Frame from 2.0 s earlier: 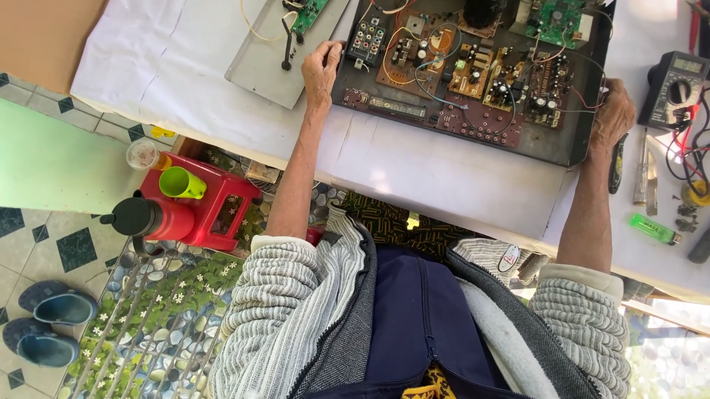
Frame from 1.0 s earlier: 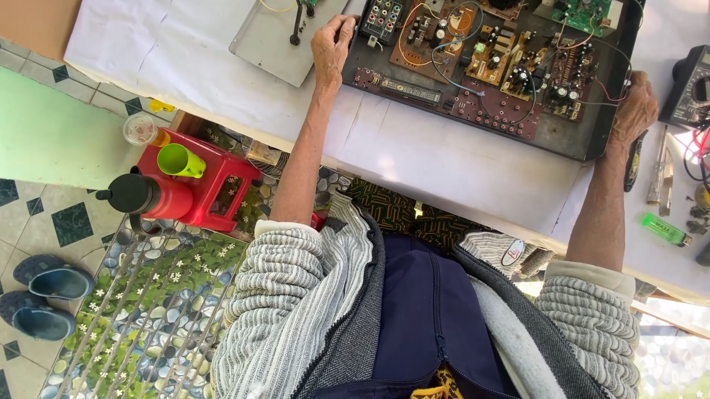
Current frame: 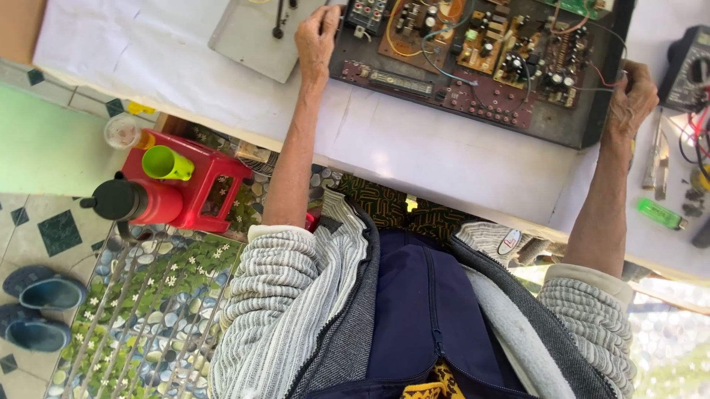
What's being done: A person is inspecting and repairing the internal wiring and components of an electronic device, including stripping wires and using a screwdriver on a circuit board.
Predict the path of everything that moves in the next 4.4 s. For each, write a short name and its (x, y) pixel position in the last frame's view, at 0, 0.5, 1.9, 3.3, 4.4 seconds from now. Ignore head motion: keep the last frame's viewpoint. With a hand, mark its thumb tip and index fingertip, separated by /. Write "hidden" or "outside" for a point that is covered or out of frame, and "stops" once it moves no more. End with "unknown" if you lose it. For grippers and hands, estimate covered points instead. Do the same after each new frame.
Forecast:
blue wire: (433, 67) (433, 67) (423, 40) (426, 64) (428, 67)
right hand: (627, 78)/(622, 65) (530, 41)/(524, 45) (428, 42)/(433, 31) (449, 75)/(457, 61) (562, 57)/(563, 61)

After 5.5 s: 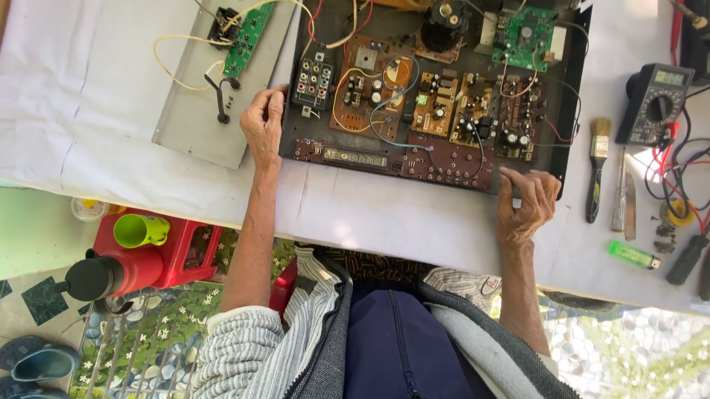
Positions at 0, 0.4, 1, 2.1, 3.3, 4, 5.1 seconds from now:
clear-handled screwdriver: (619, 193) (619, 193) (619, 193) (619, 193) (500, 194) (474, 177) (461, 175)
blue wire: (386, 141) (386, 141) (386, 141) (386, 141) (403, 140) (417, 139) (420, 140)
left hand: (275, 89)/(286, 87) (276, 90)/(286, 87) (276, 93)/(285, 88) (280, 95)/(292, 93) (411, 147)/(413, 136) (414, 138)/(407, 136) (413, 134)/(409, 138)
right hand: (503, 171)/(502, 168) (501, 170)/(499, 168) (543, 171)/(540, 168) (645, 249)/(649, 249) (530, 209)/(535, 206) (488, 192)/(491, 187) (468, 192)/(479, 198)

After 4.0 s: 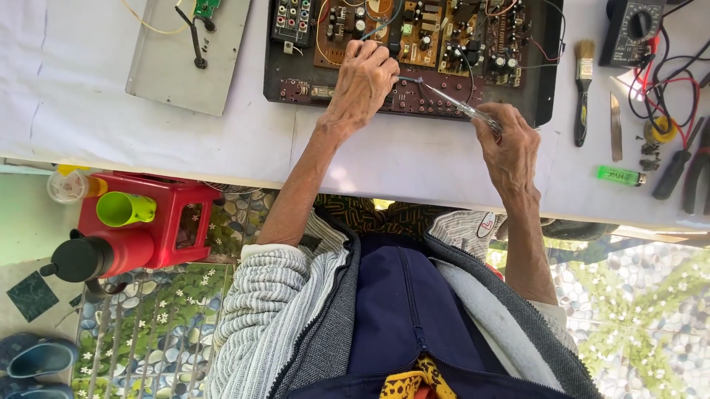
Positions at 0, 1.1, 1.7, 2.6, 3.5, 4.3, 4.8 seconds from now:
right hand: (475, 118)/(479, 112) (456, 125)/(467, 131) (460, 121)/(469, 129) (460, 121)/(468, 128) (458, 122)/(461, 131) (468, 112)/(473, 120) (464, 119)/(470, 124)

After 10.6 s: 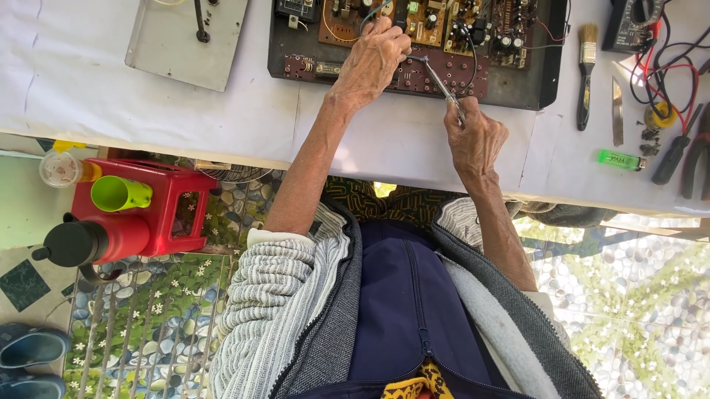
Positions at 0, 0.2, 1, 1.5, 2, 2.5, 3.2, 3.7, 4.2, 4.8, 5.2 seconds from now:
clear-handled screwdriver: (445, 92) (445, 92) (445, 90) (459, 84) (461, 92) (460, 82) stops
left hand: (405, 54)/(401, 53) (406, 52)/(401, 53) (405, 54)/(402, 53) (407, 55)/(404, 53) (407, 53)/(398, 56) (411, 61)/(405, 52) (408, 52)/(408, 48) (414, 47)/(419, 40) (421, 39)/(417, 45) (417, 53)/(415, 48) (415, 55)/(414, 49)
right hand: (452, 101)/(460, 114) (452, 101)/(460, 114) (450, 102)/(454, 112) (465, 96)/(471, 106) (468, 101)/(478, 105) (470, 88)/(481, 94) (466, 90)/(479, 98) stops

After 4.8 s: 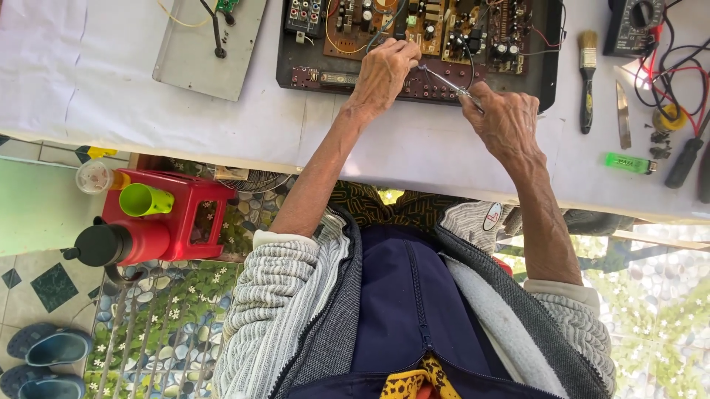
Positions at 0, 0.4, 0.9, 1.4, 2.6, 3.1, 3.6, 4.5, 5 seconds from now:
clear-handled screwdriver: (456, 89) (456, 89) (453, 88) (443, 91) (437, 96) (437, 97) (438, 98) (438, 96) (450, 93)
right hand: (464, 98)/(477, 102) (463, 95)/(477, 100) (460, 94)/(471, 96) (449, 101)/(462, 103) (441, 108)/(451, 118) (442, 110)/(451, 118) (442, 110)/(450, 117) (444, 108)/(451, 115) (457, 99)/(469, 103)

